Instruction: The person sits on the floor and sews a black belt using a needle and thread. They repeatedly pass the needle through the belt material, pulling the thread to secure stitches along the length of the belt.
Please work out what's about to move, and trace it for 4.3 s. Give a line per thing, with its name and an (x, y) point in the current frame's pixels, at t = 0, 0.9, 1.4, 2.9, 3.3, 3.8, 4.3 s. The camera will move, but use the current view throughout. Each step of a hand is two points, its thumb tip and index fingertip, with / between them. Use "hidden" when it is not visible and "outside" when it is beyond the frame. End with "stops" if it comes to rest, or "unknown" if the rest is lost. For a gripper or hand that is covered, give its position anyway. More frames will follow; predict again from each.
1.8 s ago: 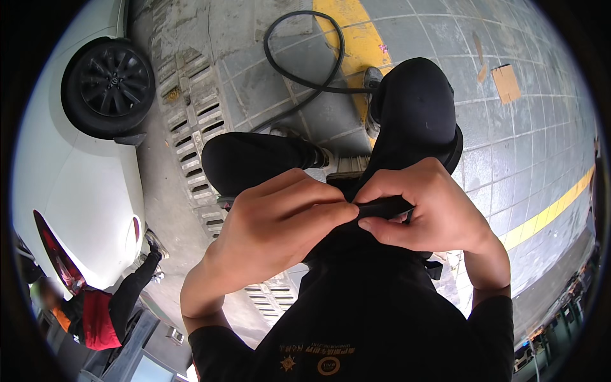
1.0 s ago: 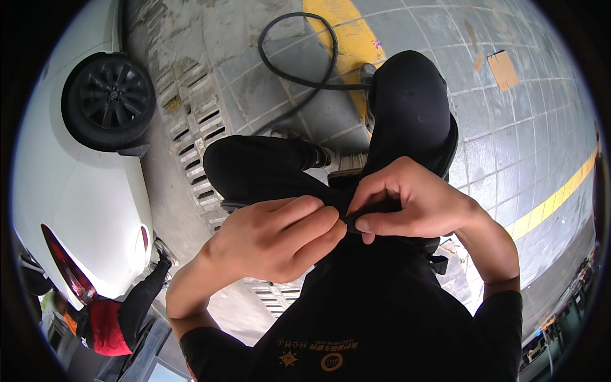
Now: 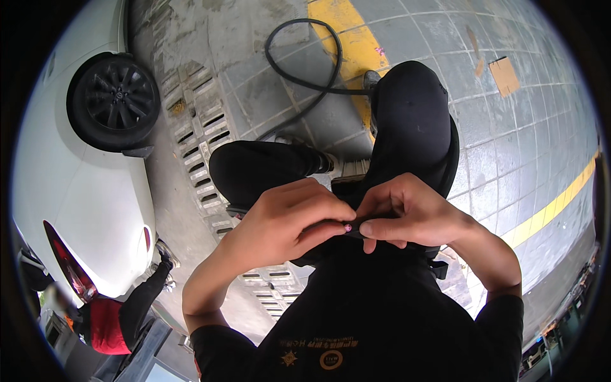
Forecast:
long black rubber seal strip: (356, 229) (377, 167) (424, 84) (370, 194) (384, 182) (400, 149) (391, 140)
small pink plastic clip: (347, 228) hidden hidden (364, 194) (350, 185) (321, 145) (317, 136)
left hand: (339, 229)/(346, 217) (345, 73)/(342, 72) (379, 56)/(378, 52) (316, 250)/(320, 247) (313, 242)/(317, 237) (261, 200)/(265, 189) (232, 181)/(252, 172)
right hand: (364, 230)/(357, 226) (363, 172)/(359, 186) (364, 110)/(366, 118) (383, 201)/(360, 178) (424, 167)/(429, 189) (474, 136)/(466, 167) (476, 127)/(460, 173)

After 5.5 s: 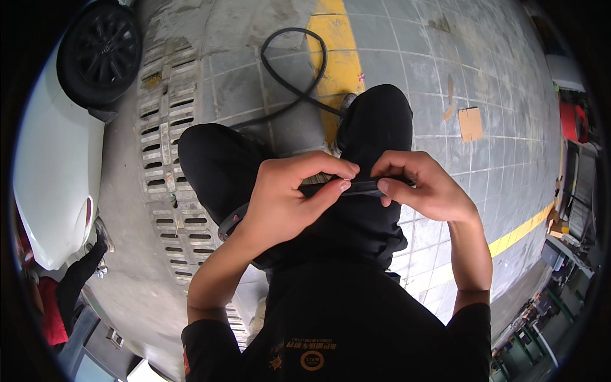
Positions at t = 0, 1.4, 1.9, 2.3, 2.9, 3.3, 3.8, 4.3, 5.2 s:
long black rubber seal strip: (365, 187) (361, 193) (357, 192) (356, 207) (352, 214) (348, 218) (360, 229) (362, 246) (363, 248)
small pink plastic clip: (344, 185) (353, 192) (349, 191) hidden hidden hidden (351, 228) hidden hidden
left hand: (340, 184)/(347, 175) (337, 195)/(344, 193) (344, 193)/(345, 185) (339, 203)/(350, 198) (330, 217)/(341, 209) (322, 220)/(331, 214) (339, 228)/(347, 223) (337, 243)/(340, 240) (337, 243)/(347, 237)
right hand: (382, 186)/(377, 183) (367, 187)/(364, 192) (364, 187)/(361, 195) (361, 197)/(366, 206) (356, 206)/(368, 219) (350, 209)/(365, 225) (362, 218)/(373, 234) (365, 234)/(374, 249) (367, 239)/(367, 246)

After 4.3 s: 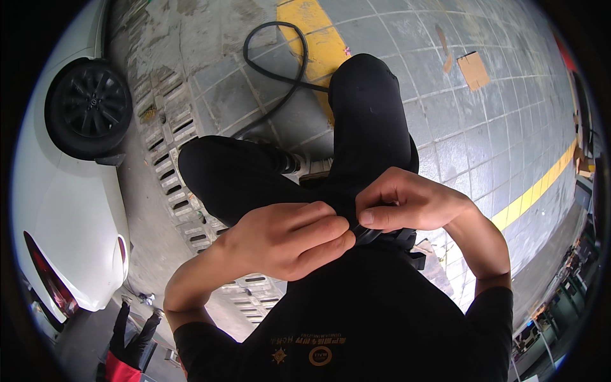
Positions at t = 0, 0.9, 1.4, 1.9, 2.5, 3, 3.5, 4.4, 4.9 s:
long black rubber seal strip: (363, 233) (363, 236) (372, 253) (363, 273) (360, 270) (369, 263) (365, 247) (355, 244) (361, 244)
small pink plastic clip: hidden hidden (364, 256) hidden hidden hidden hidden (329, 242) (336, 257)
left hand: (337, 234)/(337, 231) (338, 234)/(343, 227) (347, 253)/(350, 250) (331, 273)/(339, 273) (332, 267)/(339, 269) (350, 274)/(353, 269) (344, 258)/(347, 253) (327, 241)/(331, 235) (332, 257)/(335, 250)
right hand: (361, 220)/(378, 234) (362, 227)/(368, 232) (373, 250)/(373, 245) (364, 271)/(365, 270) (365, 260)/(355, 271) (365, 251)/(358, 268) (359, 258)/(356, 253) (359, 259)/(358, 245) (359, 262)/(356, 247)

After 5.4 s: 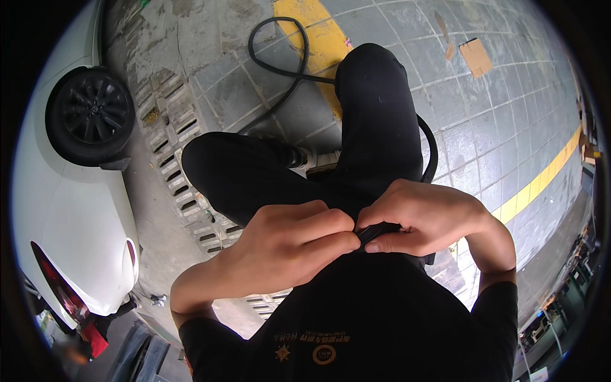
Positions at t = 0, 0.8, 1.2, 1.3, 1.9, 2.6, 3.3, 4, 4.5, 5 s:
long black rubber seal strip: (374, 232) (378, 220) (350, 232) (353, 233) (369, 230) (378, 227) (363, 221) (377, 201) (389, 205) (386, 207)
small pink plastic clip: (355, 237) (363, 222) (364, 231) (366, 232) hidden hidden hidden hidden hidden (364, 214)
left hand: (338, 249)/(348, 241) (354, 223)/(351, 216) (356, 239)/(359, 223) (357, 241)/(362, 223) (365, 239)/(371, 225) (365, 231)/(371, 220) (362, 223)/(364, 209) (359, 216)/(361, 209) (362, 229)/(366, 223) (358, 222)/(360, 213)
right hand: (374, 251)/(366, 238) (367, 227)/(361, 215) (374, 232)/(369, 225) (376, 232)/(370, 229) (385, 228)/(382, 222) (386, 222)/(383, 215) (377, 219)/(378, 209) (381, 206)/(377, 193) (375, 223)/(371, 220) (381, 227)/(376, 213)

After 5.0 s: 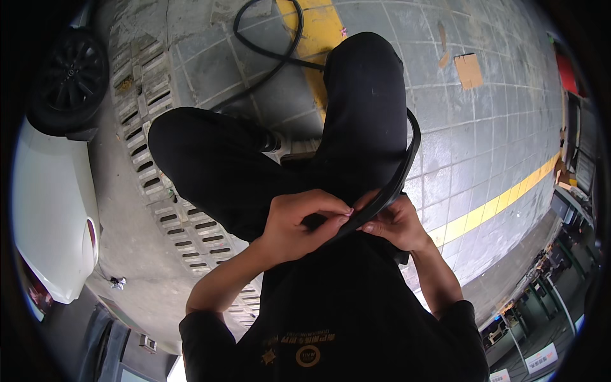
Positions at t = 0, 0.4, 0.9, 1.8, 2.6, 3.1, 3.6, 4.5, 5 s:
long black rubber seal strip: (372, 207) (374, 211) (368, 210) (370, 211) (372, 202) (371, 206) (365, 207) (358, 204) (364, 206)
small pink plastic clip: (349, 213) (352, 224) (342, 225) (347, 226) hidden hidden hidden hidden (337, 232)
left hand: (341, 220)/(346, 211) (344, 226)/(348, 224) (336, 230)/(337, 226) (340, 229)/(346, 225) (333, 224)/(345, 215) (325, 235)/(340, 230) (323, 241)/(332, 236) (324, 237)/(336, 230) (327, 234)/(334, 219)
right hand: (363, 227)/(359, 211) (355, 237)/(352, 221) (350, 236)/(346, 220) (354, 233)/(348, 219) (361, 213)/(347, 204) (363, 215)/(347, 211) (356, 218)/(340, 222) (346, 221)/(340, 226) (357, 220)/(343, 213)

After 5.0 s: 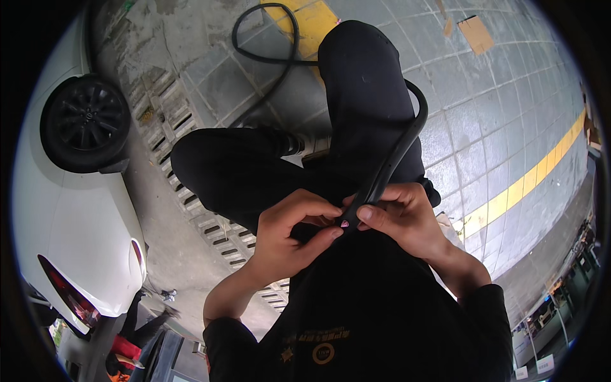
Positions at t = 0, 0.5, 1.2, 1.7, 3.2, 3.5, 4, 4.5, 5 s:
long black rubber seal strip: (368, 195) (369, 152) (389, 80) (307, 54) (367, 165) (375, 174) (411, 174) (383, 171) (378, 168)
small pink plastic clip: (345, 224) (340, 186) hidden hidden (339, 192) (359, 194) (373, 215) (354, 200) (339, 217)
small pink plastic clip: hidden hidden hidden hidden hidden hidden hidden (309, 170) (333, 136)
left hand: (336, 228)/(338, 212) (299, 119)/(298, 111) (346, 32)/(342, 28) (347, 30)/(347, 29) (296, 163)/(306, 167) (348, 211)/(342, 208) (341, 215)/(349, 209) (309, 174)/(331, 148) (338, 134)/(340, 95)
right hand: (360, 210)/(348, 205) (349, 180)/(340, 159) (340, 192)/(319, 196) (347, 162)/(336, 169) (349, 181)/(344, 175) (385, 153)/(374, 156) (444, 113)/(426, 110) (422, 115)/(411, 114) (393, 138)/(379, 132)

